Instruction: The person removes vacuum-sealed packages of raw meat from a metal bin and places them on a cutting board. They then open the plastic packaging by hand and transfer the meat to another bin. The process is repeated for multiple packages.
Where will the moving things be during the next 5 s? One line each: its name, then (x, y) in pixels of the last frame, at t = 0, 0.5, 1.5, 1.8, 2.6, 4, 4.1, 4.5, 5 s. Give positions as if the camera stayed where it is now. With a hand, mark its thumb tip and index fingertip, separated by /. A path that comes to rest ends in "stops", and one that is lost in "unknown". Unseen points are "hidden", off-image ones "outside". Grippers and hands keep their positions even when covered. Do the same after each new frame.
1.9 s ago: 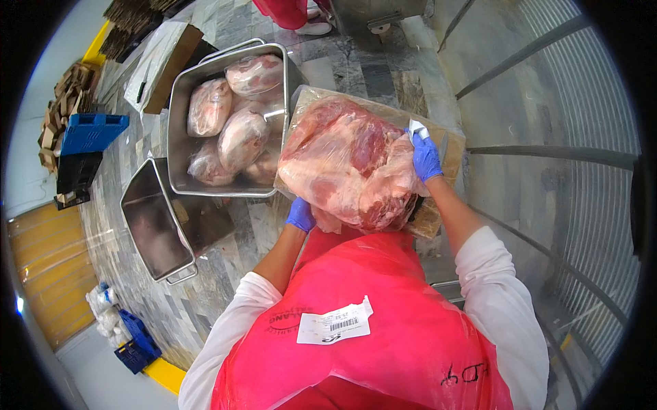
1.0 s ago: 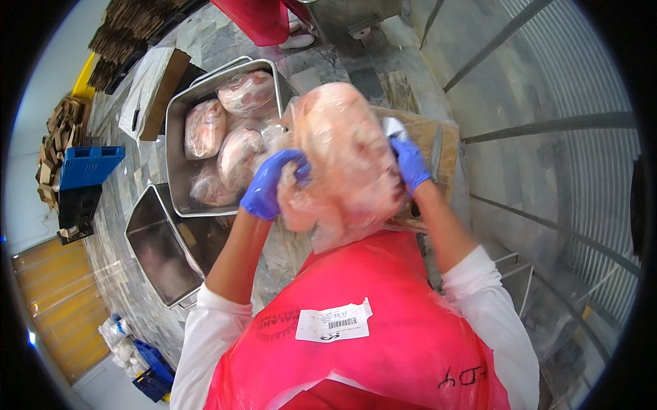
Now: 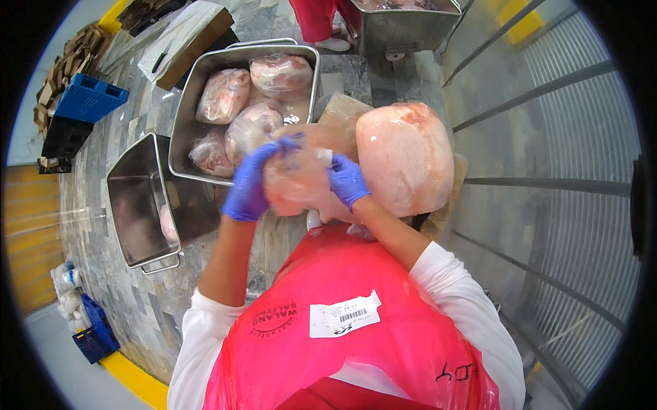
large raw pork leg: (406, 159) (406, 159) (396, 160) (396, 165) (398, 160) (347, 171) stops
clear plastic meat wrapper: (303, 176) (340, 183) (340, 190) (341, 187) (344, 192) (292, 203) stops
black-handled knife: (420, 219) (420, 219) (420, 219) (420, 219) (420, 219) (427, 190) stops
left hand: (277, 148)/(291, 143) (341, 166)/(351, 171) (346, 179)/(349, 183) (346, 173)/(348, 172) (352, 174)/(344, 175) (299, 184)/(299, 183) (301, 185)/(302, 184) stops
right hand: (326, 166)/(321, 167) (355, 174)/(353, 168) (438, 125)/(442, 129) (443, 169)/(446, 173) (444, 179)/(434, 174) (414, 219)/(425, 216) (420, 216)/(433, 212) (366, 231)/(371, 235) (398, 218)/(404, 215)

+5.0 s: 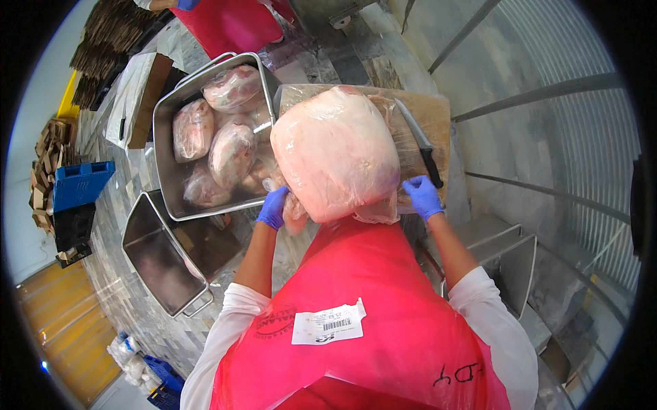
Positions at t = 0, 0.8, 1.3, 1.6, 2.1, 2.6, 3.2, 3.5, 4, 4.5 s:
large raw pork leg: (335, 154) (340, 148) (428, 132) (425, 138) (394, 152) (392, 146) (387, 156) (383, 163) (385, 161) (365, 171)
clear plastic meat wrapper: (294, 207) (275, 201) (318, 167) (306, 173) (297, 176) (293, 139) (279, 154) (283, 155) (301, 137) (316, 137)
left hand: (291, 186)/(297, 182) (273, 192)/(280, 184) (298, 170)/(308, 159) (282, 175)/(288, 162) (274, 163)/(289, 159) (239, 101)/(252, 100) (228, 146)/(239, 142) (262, 146)/(270, 138) (290, 124)/(294, 108) (313, 152)/(310, 137)
right hand: (401, 185)/(408, 179) (390, 155)/(361, 165) (445, 132)/(415, 132) (420, 128)/(446, 110) (380, 169)/(390, 132) (381, 183)/(383, 164) (369, 201)/(373, 188) (341, 147)/(344, 120) (348, 125)/(343, 125) (340, 103)/(333, 111)

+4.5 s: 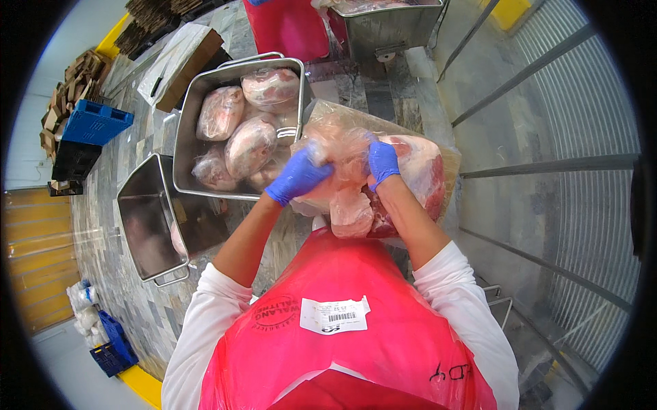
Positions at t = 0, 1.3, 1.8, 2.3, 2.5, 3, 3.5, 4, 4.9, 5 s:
large raw pork leg: (390, 187) (390, 187) (368, 193) (364, 190) (369, 187) (378, 188) stops
clear plastic meat wrapper: (337, 156) (297, 124) (225, 180) (131, 278) (116, 282) (144, 220) (245, 127) (470, 358) (349, 341) hidden
left hand: (330, 168)/(331, 154) (317, 152)/(311, 130) (207, 184)/(201, 174) (111, 282)/(105, 278) (98, 285)/(89, 283) (146, 223)/(139, 216) (232, 168)/(232, 147) (356, 237)/(401, 212) (213, 154)/(215, 152) (213, 164)/(214, 163)
right hand: (367, 132)/(358, 138) (305, 80)/(297, 86) (336, 169)/(340, 139) (356, 194)/(361, 151) (366, 182)/(373, 147) (245, 202)/(248, 155) (234, 184)/(241, 147) (448, 340)/(471, 368) (348, 341)/(355, 349) (352, 339)/(352, 347)

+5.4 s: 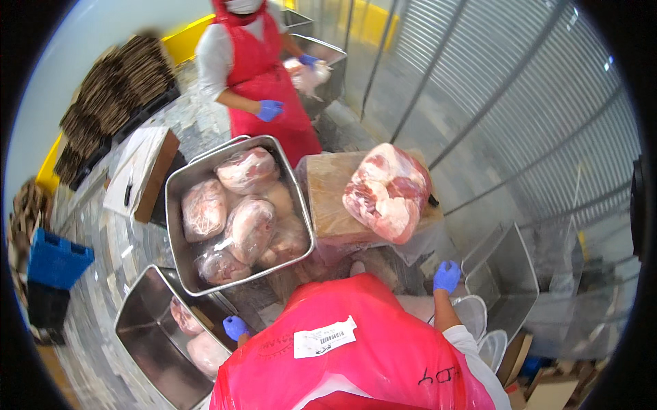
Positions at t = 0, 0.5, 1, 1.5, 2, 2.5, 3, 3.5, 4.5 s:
large raw pork leg: (388, 192) (386, 191) (384, 191) (384, 190) (376, 202) (384, 199) (375, 201) (372, 198) (279, 276)
left hand: (231, 317)/(232, 319) (240, 340)/(241, 339) (239, 327)/(242, 328) (243, 270)/(244, 271) (326, 206)/(324, 215) (340, 192)/(352, 196) (331, 197)/(343, 198) (337, 196)/(347, 193) (340, 292)/(341, 293)
right hand: (444, 259)/(451, 259) (387, 208)/(398, 188) (383, 210)/(403, 192) (393, 208)/(400, 202) (420, 172)/(414, 177) (418, 167)/(406, 173) (412, 169)/(398, 176) (408, 165)/(395, 171) (376, 199)/(364, 203)

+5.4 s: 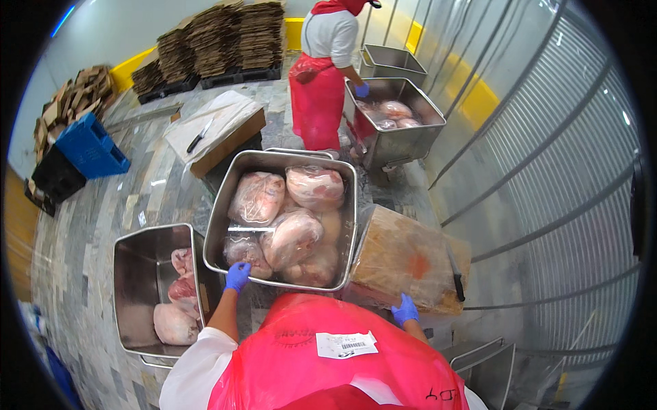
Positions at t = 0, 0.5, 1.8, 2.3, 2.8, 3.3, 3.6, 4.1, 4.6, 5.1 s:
left hand: (249, 264)/(247, 267) (232, 309)/(232, 314) (232, 305)/(233, 310) (234, 310)/(235, 315) (230, 315)/(232, 320) (233, 317)/(234, 323) (235, 316)/(236, 322) (231, 332)/(230, 335) (238, 267)/(233, 268) (241, 260)/(235, 250)
right hand: (392, 307)/(405, 292) (391, 321)/(395, 323) (398, 298)/(406, 293) (399, 296)/(409, 292) (401, 296)/(412, 292) (406, 295)/(416, 291) (407, 299)/(421, 296) (405, 288)/(419, 287) (389, 307)/(410, 276) (391, 305)/(413, 272)

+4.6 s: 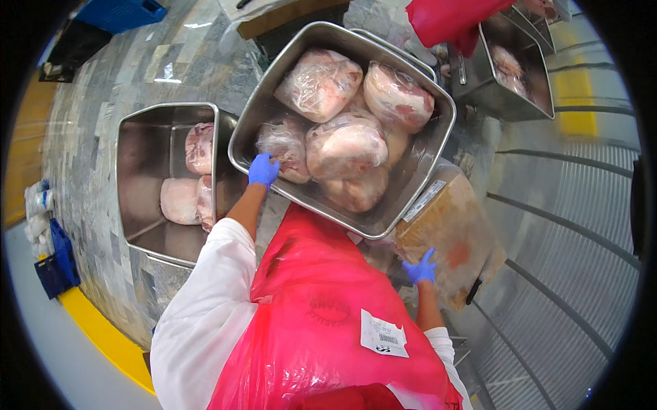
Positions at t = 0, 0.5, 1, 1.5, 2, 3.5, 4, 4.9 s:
vacuum-sealed pork package: (282, 147) (284, 145) (285, 142) (290, 146) (291, 146) (306, 164) (306, 164) (324, 170)
left hand: (278, 162)/(271, 159) (281, 150)/(277, 134) (298, 152)/(294, 153) (336, 178)/(333, 181) (329, 176)/(325, 179) (308, 110)/(302, 115) (297, 111)/(298, 117) (303, 129)/(311, 129)
right hand: (405, 264)/(436, 249) (409, 267)/(441, 250) (413, 268)/(444, 251) (418, 253)/(432, 240) (320, 168)/(315, 173) (348, 207)/(343, 205) (344, 204)/(339, 207) (387, 183)/(384, 183)

